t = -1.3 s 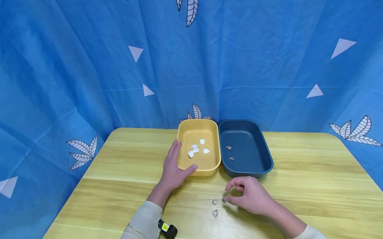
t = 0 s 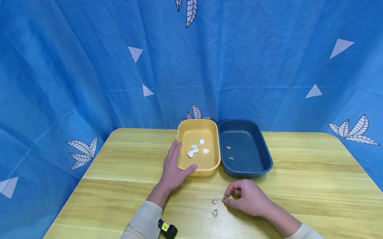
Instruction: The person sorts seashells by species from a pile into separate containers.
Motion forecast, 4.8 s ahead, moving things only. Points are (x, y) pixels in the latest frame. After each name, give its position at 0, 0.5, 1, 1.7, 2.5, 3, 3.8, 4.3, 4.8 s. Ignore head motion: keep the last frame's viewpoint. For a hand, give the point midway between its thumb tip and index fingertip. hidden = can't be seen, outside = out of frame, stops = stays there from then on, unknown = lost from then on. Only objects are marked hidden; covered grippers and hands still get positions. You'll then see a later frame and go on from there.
small brown and white seashell: (224, 199) (227, 187) (231, 164) (232, 140) (230, 141) (229, 153) stops
right hand: (226, 200) (229, 187) (233, 165) (233, 141) (232, 141) (233, 141) (232, 141) (228, 150) (222, 167)

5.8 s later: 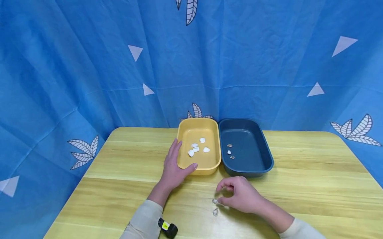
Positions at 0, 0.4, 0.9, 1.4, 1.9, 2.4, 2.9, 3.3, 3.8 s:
small grayish seashell: (214, 201) (214, 201) (214, 200) (214, 201) (218, 196) (229, 180) (239, 156) (241, 142) (240, 135)
right hand: (218, 197) (217, 200) (216, 201) (216, 201) (219, 196) (229, 180) (239, 157) (241, 143) (240, 136)

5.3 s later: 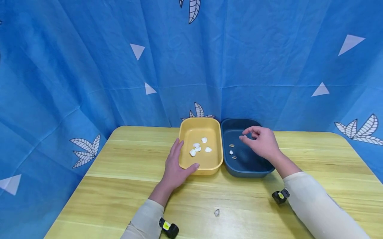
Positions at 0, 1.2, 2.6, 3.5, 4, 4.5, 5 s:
right hand: (242, 136) (224, 186) (218, 213) (222, 216) stops

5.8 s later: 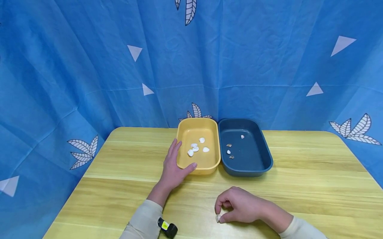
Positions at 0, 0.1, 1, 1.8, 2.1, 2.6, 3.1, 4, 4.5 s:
small pointed pale seashell: (218, 218) (218, 218) (224, 208) (238, 173) (242, 158) (247, 140) (243, 133) (241, 135) (233, 142)
right hand: (220, 216) (220, 216) (226, 208) (239, 173) (243, 160) (248, 141) (245, 135) stops

